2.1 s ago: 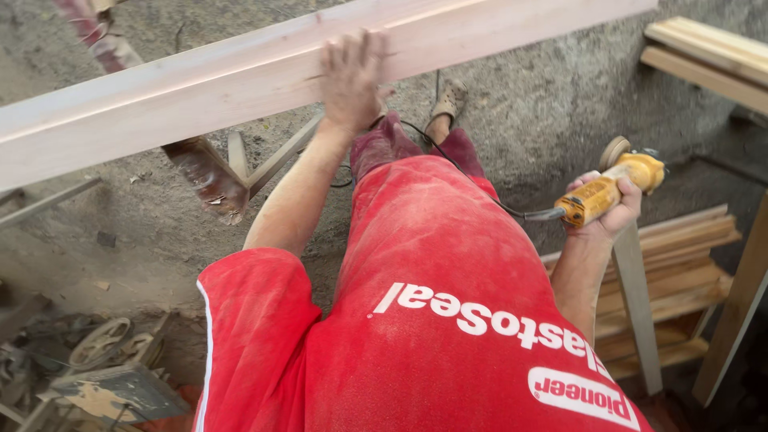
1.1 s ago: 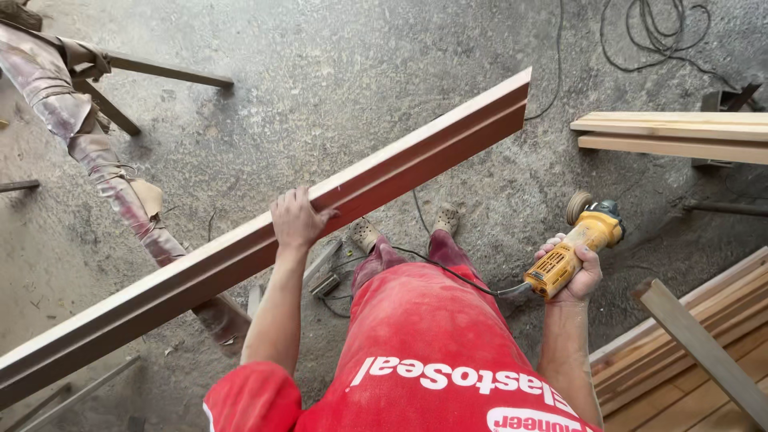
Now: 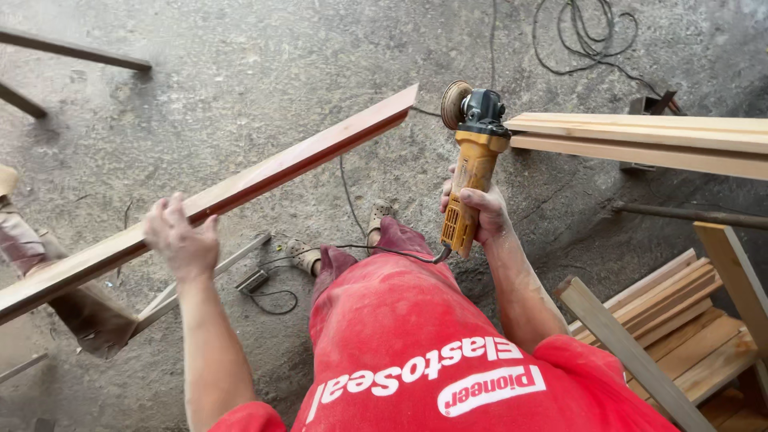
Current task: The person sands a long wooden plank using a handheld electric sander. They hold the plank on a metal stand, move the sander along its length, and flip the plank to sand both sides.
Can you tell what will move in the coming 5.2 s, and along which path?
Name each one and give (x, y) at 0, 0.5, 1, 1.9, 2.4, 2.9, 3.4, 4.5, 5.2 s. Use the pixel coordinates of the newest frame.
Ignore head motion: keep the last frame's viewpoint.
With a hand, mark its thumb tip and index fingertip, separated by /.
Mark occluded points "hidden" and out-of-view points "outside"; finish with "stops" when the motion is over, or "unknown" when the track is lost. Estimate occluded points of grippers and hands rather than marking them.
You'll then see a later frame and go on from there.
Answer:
long pale wooden plank: (198, 214) (412, 141) stops
yellow electric sander: (474, 162) (339, 190) (165, 276) (165, 303) (233, 264) (321, 224) (396, 186) (413, 180) (446, 164)
black power cord: (372, 248) (273, 276) (128, 333) (194, 260) (178, 277) (276, 231) (331, 210) (361, 193) (355, 204)
left hand: (223, 216)/(185, 198) (250, 244)/(206, 211) (244, 332)/(225, 315) (168, 320)/(198, 302) (237, 282)/(270, 272) (323, 238)/(350, 237) (398, 202)/(417, 206) (418, 198)/(429, 201) (445, 179)/(459, 188)
right hand: (464, 193)/(453, 165) (335, 228)/(331, 198) (166, 322)/(170, 297) (168, 333)/(177, 302) (230, 299)/(234, 272) (320, 255)/(320, 230) (393, 212)/(391, 192) (417, 203)/(412, 182) (442, 187)/(436, 169)

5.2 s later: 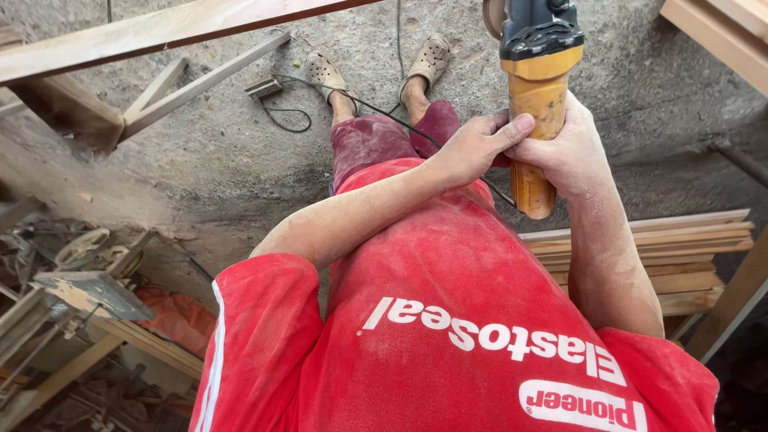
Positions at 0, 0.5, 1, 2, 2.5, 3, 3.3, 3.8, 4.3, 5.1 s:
yellow electric sander: (538, 94) (399, 98) (397, 97) (433, 92) (215, 116) (59, 138) (78, 133) (264, 136) (179, 179) outside
black power cord: (378, 110) (315, 98) (315, 76) (310, 104) (140, 118) (88, 116) (92, 110) (213, 155) (171, 229) (9, 298)
left hand: (522, 119)/(535, 123) (400, 130)/(427, 123) (394, 130)/(425, 130) (430, 124)/(460, 121) (226, 142)/(266, 126) (64, 160)/(114, 144) (86, 157)/(138, 142) (274, 187)/(291, 173) (255, 269)/(244, 264) (75, 323)/(38, 326)
right hand: (509, 141)/(518, 100) (389, 155)/(396, 110) (390, 153)/(402, 114) (419, 150)/(417, 108) (211, 167)/(214, 130) (66, 181)/(79, 146) (82, 181)/(91, 145) (266, 184)/(268, 149) (207, 217)/(206, 172) (13, 305)/(14, 274)

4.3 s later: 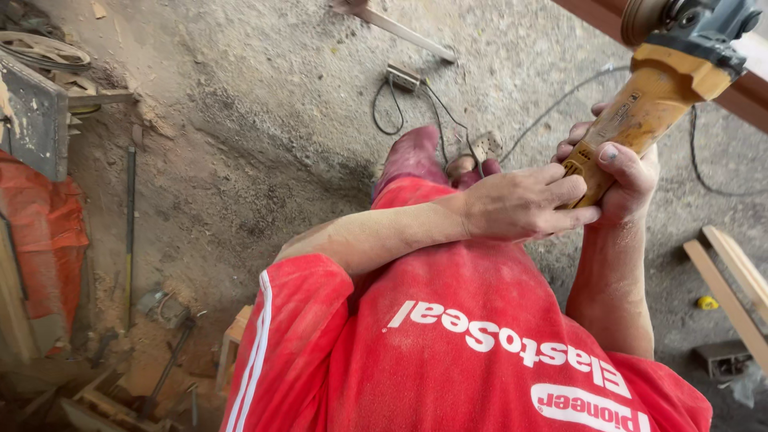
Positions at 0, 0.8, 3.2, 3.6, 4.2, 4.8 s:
long pale wooden plank: (732, 78) (732, 78) hidden outside outside outside
yellow electric sander: (648, 102) (178, 0) outside outside outside outside
black power cord: (462, 126) (230, 42) outside outside outside outside
left hand: (567, 223)/(601, 212) (188, 125)/(177, 95) unknown
right hand: (608, 148)/(601, 111) (169, 49)/(189, 20) outside outside outside outside

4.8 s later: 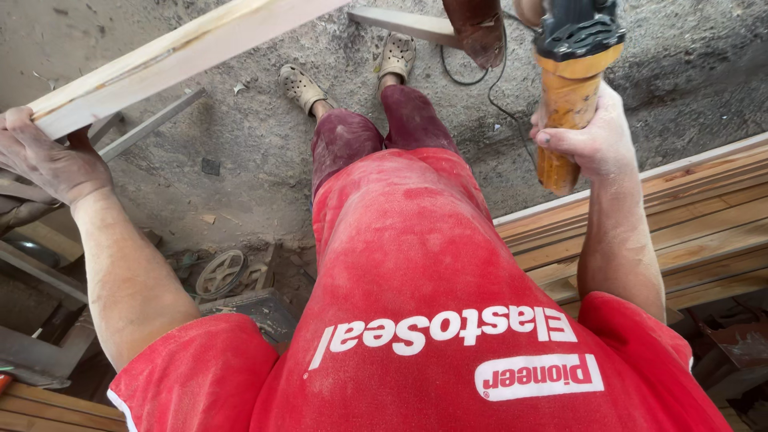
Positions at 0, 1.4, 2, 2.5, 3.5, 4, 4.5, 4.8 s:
long pale wooden plank: (174, 58) (132, 2) outside outside (207, 56) (212, 51) (218, 53) (224, 45)
yellow electric sander: (572, 78) outside outside (558, 19) (494, 80) (499, 74) (479, 83) (519, 70)
black power cord: (498, 102) outside outside (462, 71) (572, 20) (580, 12) (586, 16) (607, 11)
left hand: (74, 120)/(30, 118) (21, 78)/(0, 21) (67, 10)/outside (187, 13)/outside (211, 64)/(174, 18) (207, 64)/(174, 27) (207, 62)/(174, 26) (199, 69)/(177, 49)
right hand: (538, 136)/(549, 90) (350, 45)/outside outside (512, 85)/(521, 49) (487, 138)/(491, 84) (493, 129)/(496, 77) (473, 135)/(479, 81) (505, 123)/(510, 71)

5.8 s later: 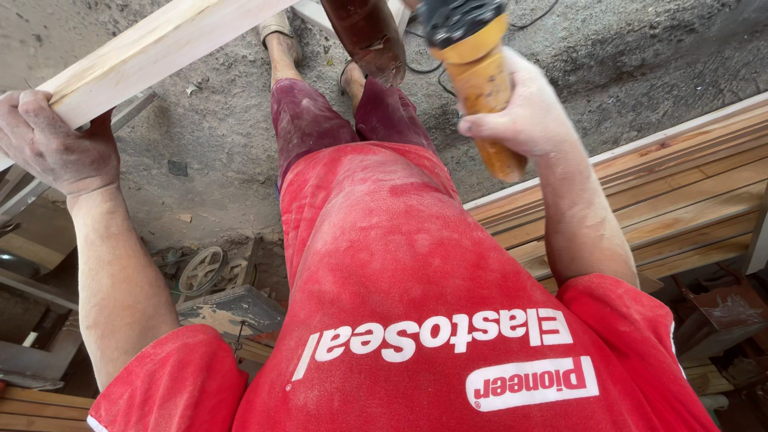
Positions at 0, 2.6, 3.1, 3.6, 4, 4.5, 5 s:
long pale wooden plank: (150, 54) hidden hidden outside outside outside outside
yellow electric sander: (478, 72) (66, 238) (102, 230) (158, 210) (241, 183) (340, 173) (256, 245)
black power cord: (438, 74) (83, 219) (107, 215) (175, 198) (222, 207) (281, 198) (195, 247)
right hand: (464, 126)/(470, 70) (86, 273)/(75, 233) (115, 265)/(107, 229) (163, 245)/(160, 209) (235, 215)/(240, 175) (326, 190)/(335, 152) (242, 263)/(247, 216)

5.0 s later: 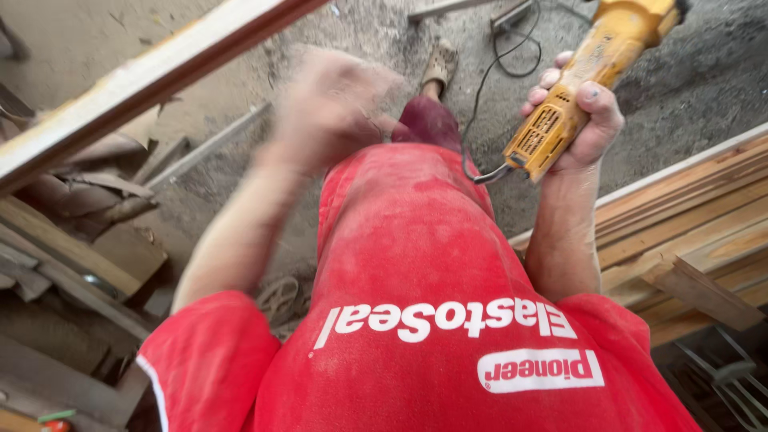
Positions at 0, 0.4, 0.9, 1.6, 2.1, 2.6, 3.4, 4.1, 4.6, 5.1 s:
yellow electric sander: (594, 72) (565, 90) (663, 100) (642, 124) (370, 208) (109, 262) outside (256, 350) (486, 390) (533, 315)
black power cord: (470, 120) (420, 92) (477, 155) (430, 202) (305, 268) (171, 326) outside (189, 326) (334, 284) (383, 224)
left hand: (385, 109)/(367, 94) (500, 204)/(518, 195) (435, 160)/(426, 150) (356, 228)/(342, 220) (298, 276)/(290, 256) (239, 313)/(204, 307) outside (196, 289)/(196, 282) (278, 206)/(278, 199) (314, 150)/(317, 143)
right hand: (583, 90)/(564, 55) (561, 108)/(536, 81) (689, 96)/(651, 88) (672, 127)/(637, 110) (376, 235)/(362, 200) (155, 290)/(136, 256) outside (234, 375)/(249, 320) (478, 397)/(479, 370) (538, 321)/(537, 297)

